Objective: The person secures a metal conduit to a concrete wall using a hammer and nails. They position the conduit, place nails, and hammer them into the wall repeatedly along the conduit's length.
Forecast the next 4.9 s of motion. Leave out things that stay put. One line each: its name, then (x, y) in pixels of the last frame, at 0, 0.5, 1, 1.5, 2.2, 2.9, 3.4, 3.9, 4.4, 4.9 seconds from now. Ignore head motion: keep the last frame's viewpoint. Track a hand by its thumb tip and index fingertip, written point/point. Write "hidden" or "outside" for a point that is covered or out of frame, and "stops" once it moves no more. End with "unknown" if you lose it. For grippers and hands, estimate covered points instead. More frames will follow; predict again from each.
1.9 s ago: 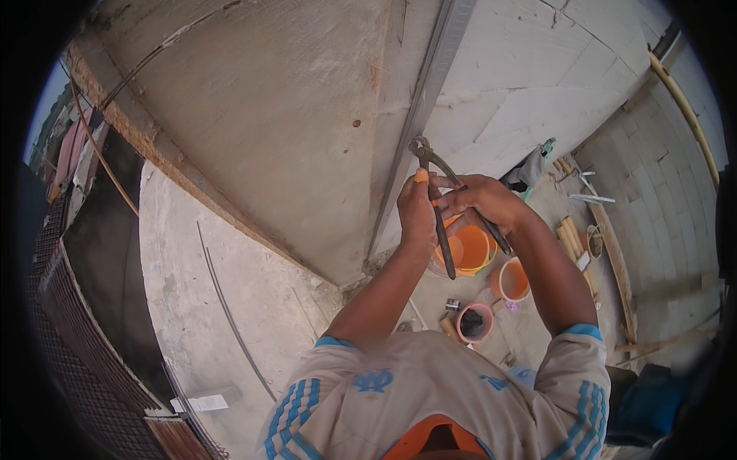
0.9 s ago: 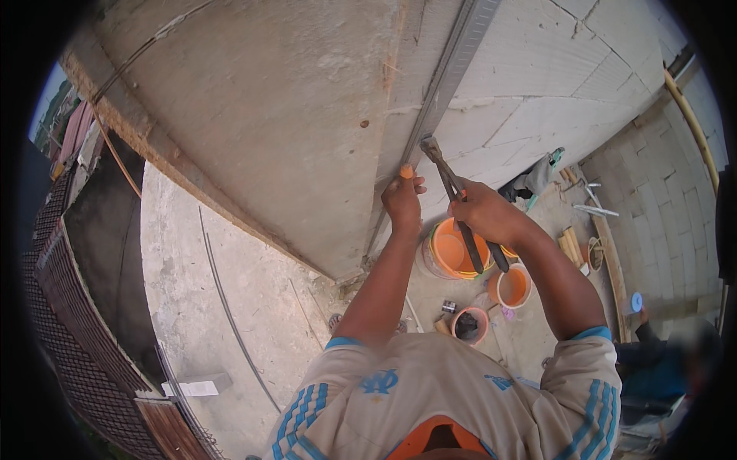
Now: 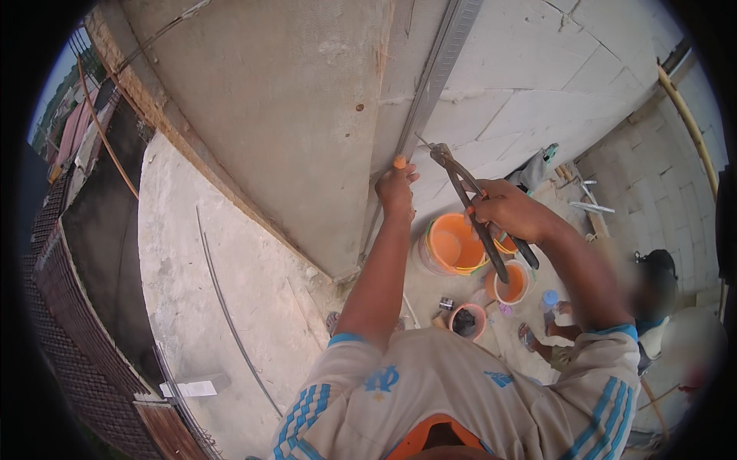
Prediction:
black pincers: (474, 205) (502, 313) (446, 322) (414, 301) (387, 283) (375, 266) (375, 264) (379, 261) (376, 263) (378, 270)
long silver metal channel: (426, 98) (426, 98) (426, 98) (426, 98) (426, 98) (426, 98) (426, 98) (390, 186) (378, 218) (372, 233)
left hand: (400, 159)/(409, 165) (465, 229)/(469, 238) (396, 256)/(398, 256) (336, 331)/(336, 332) (349, 313)/(349, 317) (359, 286)/(359, 288) (365, 289)/(365, 288) (400, 309)/(396, 300) (402, 305)/(393, 296) (388, 291)/(390, 286)
right hand: (484, 219)/(479, 216) (501, 327)/(497, 299) (445, 328)/(437, 321) (421, 370)/(420, 369) (385, 291)/(387, 292) (371, 271)/(373, 269) (371, 270)/(371, 269) (372, 269)/(374, 268) (370, 268)/(375, 267) (365, 242)/(376, 240)

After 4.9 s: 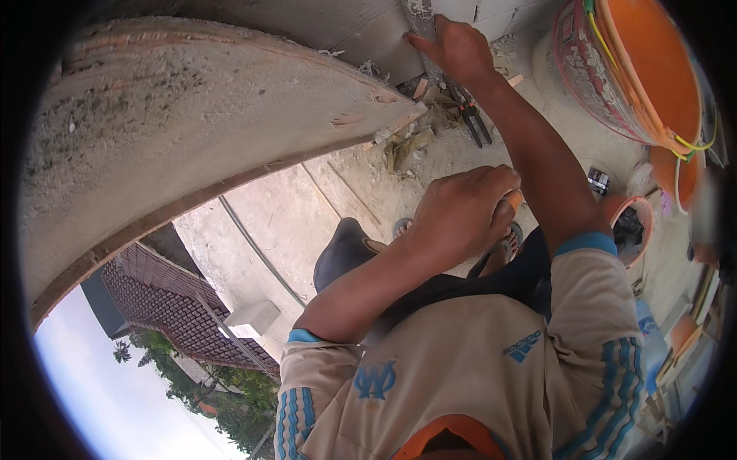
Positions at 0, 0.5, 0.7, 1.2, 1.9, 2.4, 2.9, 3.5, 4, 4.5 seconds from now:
long silver metal channel: (421, 18) outside outside (658, 127) (647, 223) (679, 234) (646, 345) (603, 360) hidden hidden
left hand: (504, 202)/(509, 182) (484, 185)/(481, 176) (473, 183)/(475, 179) (474, 195)/(481, 188) (523, 160)/(513, 128) (586, 165)/(588, 146) (566, 215)/(566, 192) (561, 231)/(551, 243) unknown
right hand: (407, 44)/(441, 35) (431, 39)/(462, 48) (442, 57)/(470, 65) (467, 80)/(480, 77) (479, 129)/(485, 112) (463, 176)/(467, 152) (608, 261)/(622, 231) (591, 356)/(597, 345) (634, 404)/(636, 387) unknown

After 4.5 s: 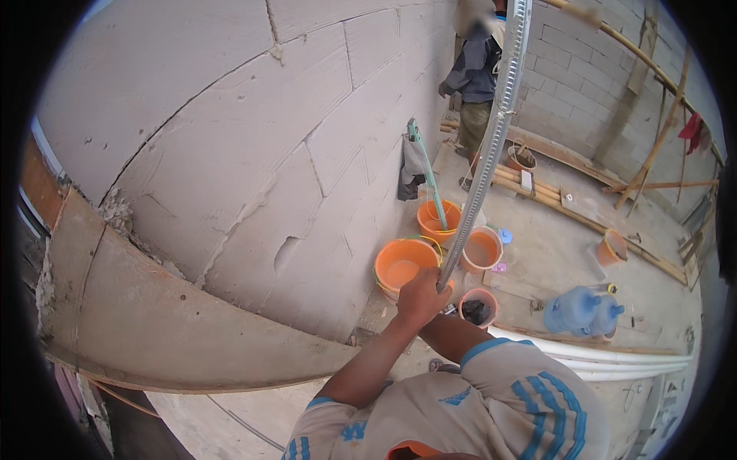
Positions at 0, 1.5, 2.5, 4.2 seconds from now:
long silver metal channel: (484, 178) (226, 157) (158, 65) (279, 168)
left hand: (450, 287)/(438, 273) (174, 3)/(155, 32) (144, 19)/(121, 32) (312, 274)/(290, 262)
right hand: (399, 331)/(401, 325) (329, 289)/(331, 269) (252, 248)/(261, 229) (320, 242)/(322, 219)

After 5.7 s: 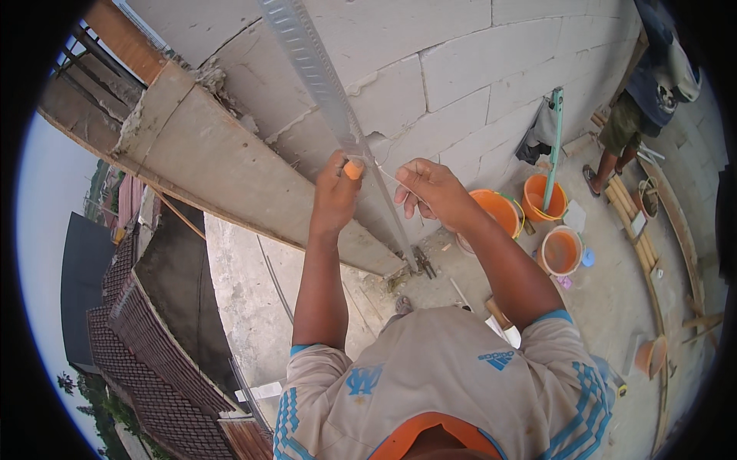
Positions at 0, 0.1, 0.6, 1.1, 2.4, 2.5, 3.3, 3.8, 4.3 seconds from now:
long silver metal channel: (343, 127) (337, 128) (359, 138) (348, 161) (379, 188) (377, 184) (391, 211) stops
handful of nails: hidden hidden hidden hidden hidden hidden hidden (472, 325) (502, 374)
thin white string: (389, 176) (384, 174) (396, 135) hidden hidden hidden hidden hidden hidden
left hand: (356, 159)/(362, 167) (351, 158)/(357, 165) (371, 183)/(377, 177) (368, 188)/(363, 186) (361, 155)/(349, 152) (364, 154)/(351, 151) (422, 332)/(421, 331) (480, 327)/(482, 324) (503, 380)/(504, 377)
right hand: (402, 174)/(400, 188) (398, 191)/(399, 199) (404, 116)/(404, 128) (486, 17)/(479, 19) (457, 383)/(456, 383) (451, 379)/(450, 379) (479, 421)/(477, 422) (422, 432)/(420, 431) (406, 441)/(404, 437)

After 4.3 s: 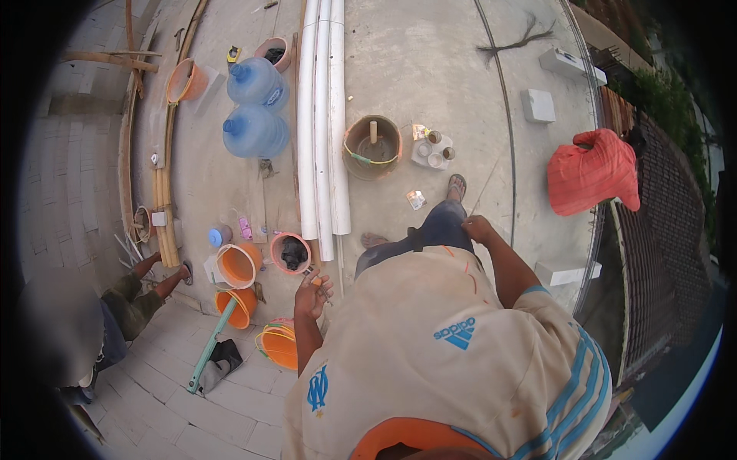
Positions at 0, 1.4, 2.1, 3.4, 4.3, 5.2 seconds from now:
handful of nails: (319, 287) outside outside hidden outside hidden
left hand: (319, 282)/(319, 273) outside outside outside outside/(200, 3) outside
right hand: (464, 227)/(465, 228) (561, 42)/(561, 46) outside outside outside (179, 46)/(186, 42)

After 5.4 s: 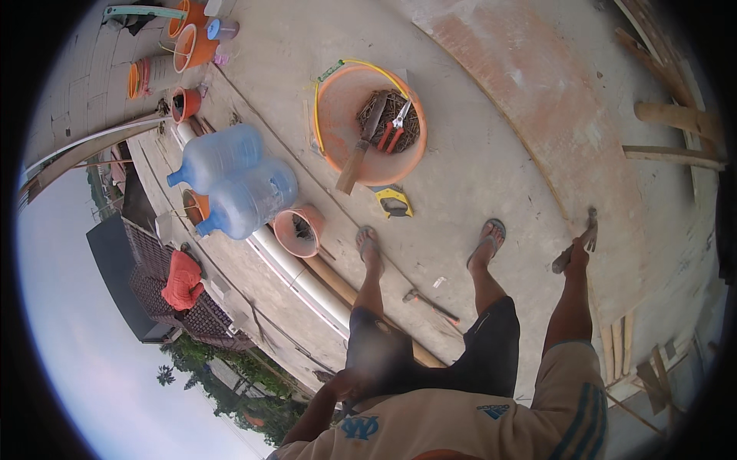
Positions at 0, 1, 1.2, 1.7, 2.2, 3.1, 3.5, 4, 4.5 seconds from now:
claw hammer with wooden handle: (578, 243) (387, 378) (333, 353) (254, 337) (207, 321) (173, 347) (151, 322) (131, 293) (132, 243)
handful of nails: hidden hidden hidden (214, 396) (203, 381) hidden hidden hidden hidden
right hand: (575, 238)/(570, 245) (396, 362)/(406, 359) (367, 357)/(376, 353) (317, 315)/(325, 308) (224, 329)/(225, 320) (178, 342)/(177, 337) (160, 323)/(160, 317) (140, 296)/(141, 291) (139, 248)/(143, 246)

